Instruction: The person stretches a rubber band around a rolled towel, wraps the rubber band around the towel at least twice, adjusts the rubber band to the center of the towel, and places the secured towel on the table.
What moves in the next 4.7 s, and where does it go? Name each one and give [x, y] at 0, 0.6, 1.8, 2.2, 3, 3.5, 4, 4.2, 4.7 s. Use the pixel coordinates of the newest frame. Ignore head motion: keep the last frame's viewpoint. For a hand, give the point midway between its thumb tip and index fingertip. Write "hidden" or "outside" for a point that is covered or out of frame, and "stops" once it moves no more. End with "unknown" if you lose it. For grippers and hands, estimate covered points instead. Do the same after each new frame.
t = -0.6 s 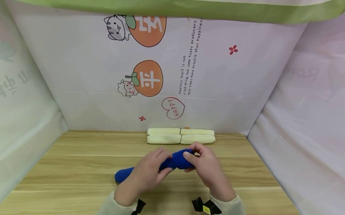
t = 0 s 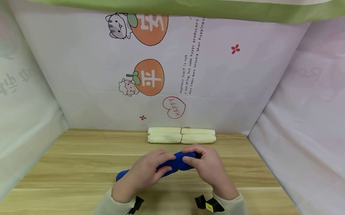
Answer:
rolled blue towel: [168, 164] [171, 169] [170, 171] [174, 169] [168, 164] [171, 172] [165, 165] stops
left hand: [178, 164] [173, 169] [177, 165] [174, 173] [177, 165] [178, 167] [175, 165] stops
right hand: [185, 156] [187, 152] [186, 154] [187, 152] [186, 154] [188, 154] [190, 151] [188, 150] [188, 153]

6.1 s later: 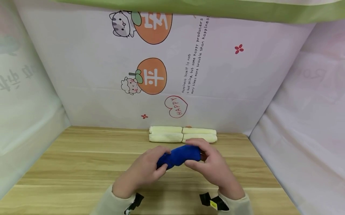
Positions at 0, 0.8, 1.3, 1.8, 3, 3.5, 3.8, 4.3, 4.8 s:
rolled blue towel: [169, 160] [174, 169] [169, 163] [169, 164] [170, 162] [169, 167] [171, 168] [172, 164] [170, 161]
thin dark rubber band: [171, 159] [178, 166] [176, 160] [173, 163] [174, 162] [174, 167] [175, 165] [175, 162] [171, 161]
left hand: [173, 160] [178, 166] [176, 163] [173, 162] [177, 164] [174, 166] [174, 166] [174, 166] [174, 160]
right hand: [188, 151] [193, 151] [196, 147] [189, 154] [192, 146] [190, 155] [193, 151] [199, 146] [193, 150]

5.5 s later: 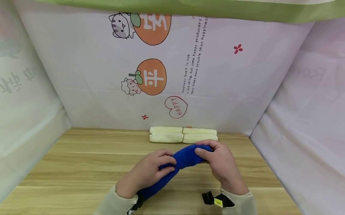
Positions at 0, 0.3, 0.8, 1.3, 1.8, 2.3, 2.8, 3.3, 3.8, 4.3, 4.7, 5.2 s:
rolled blue towel: [174, 167] [175, 169] [172, 163] [170, 165] [173, 165] [175, 168] [171, 161] [170, 164] [174, 168] [173, 161] [172, 165] [174, 168]
thin dark rubber band: [177, 166] [177, 167] [174, 163] [172, 166] [175, 165] [176, 166] [172, 161] [173, 165] [175, 166] [173, 162] [173, 166] [177, 168]
left hand: [179, 167] [175, 170] [178, 165] [174, 165] [176, 166] [172, 174] [176, 161] [173, 165] [174, 171] [177, 163] [175, 165] [177, 170]
right hand: [198, 147] [197, 148] [198, 145] [192, 156] [197, 149] [198, 147] [198, 144] [197, 148] [200, 144] [202, 144] [198, 151] [199, 149]

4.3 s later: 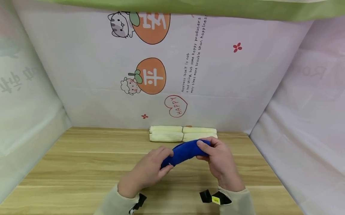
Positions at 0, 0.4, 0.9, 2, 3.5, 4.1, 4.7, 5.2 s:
rolled blue towel: [172, 160] [172, 164] [174, 167] [173, 163] [174, 165] [174, 165] [176, 165] [172, 159]
thin dark rubber band: [172, 161] [173, 165] [176, 167] [174, 163] [176, 166] [175, 167] [177, 165] [173, 160]
left hand: [177, 162] [175, 164] [177, 169] [176, 164] [176, 166] [173, 170] [176, 167] [177, 160]
right hand: [201, 143] [197, 150] [198, 148] [199, 144] [198, 146] [198, 146] [199, 144] [204, 142]

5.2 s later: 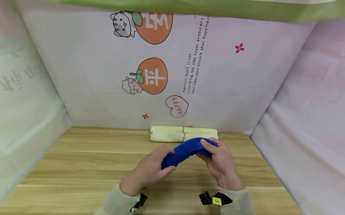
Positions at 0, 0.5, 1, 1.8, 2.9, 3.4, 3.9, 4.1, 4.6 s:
rolled blue towel: [174, 159] [174, 162] [177, 164] [176, 165] [177, 163] [177, 166] [177, 161] stops
thin dark rubber band: [175, 160] [169, 164] [176, 167] [175, 166] [176, 164] [177, 169] [176, 162] [171, 162] [173, 165]
left hand: [178, 161] [173, 162] [178, 166] [174, 171] [178, 164] [176, 171] [180, 163] [176, 162] [175, 164]
right hand: [205, 142] [200, 154] [203, 148] [207, 144] [207, 144] [209, 143] [209, 143] [207, 143] [207, 147]

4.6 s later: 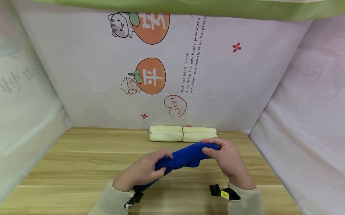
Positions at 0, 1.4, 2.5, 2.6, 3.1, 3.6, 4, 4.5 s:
rolled blue towel: [174, 162] [175, 164] [175, 162] [175, 161] [178, 161] [182, 149] [184, 149] [185, 144]
thin dark rubber band: [171, 164] [172, 168] [175, 162] [176, 161] [178, 161] [182, 149] [184, 149] [185, 144]
left hand: [173, 163] [174, 169] [175, 162] [173, 160] [169, 164] [155, 148] [159, 144] [160, 139]
right hand: [205, 145] [205, 146] [207, 144] [207, 145] [213, 147] [217, 146] [216, 147] [215, 140]

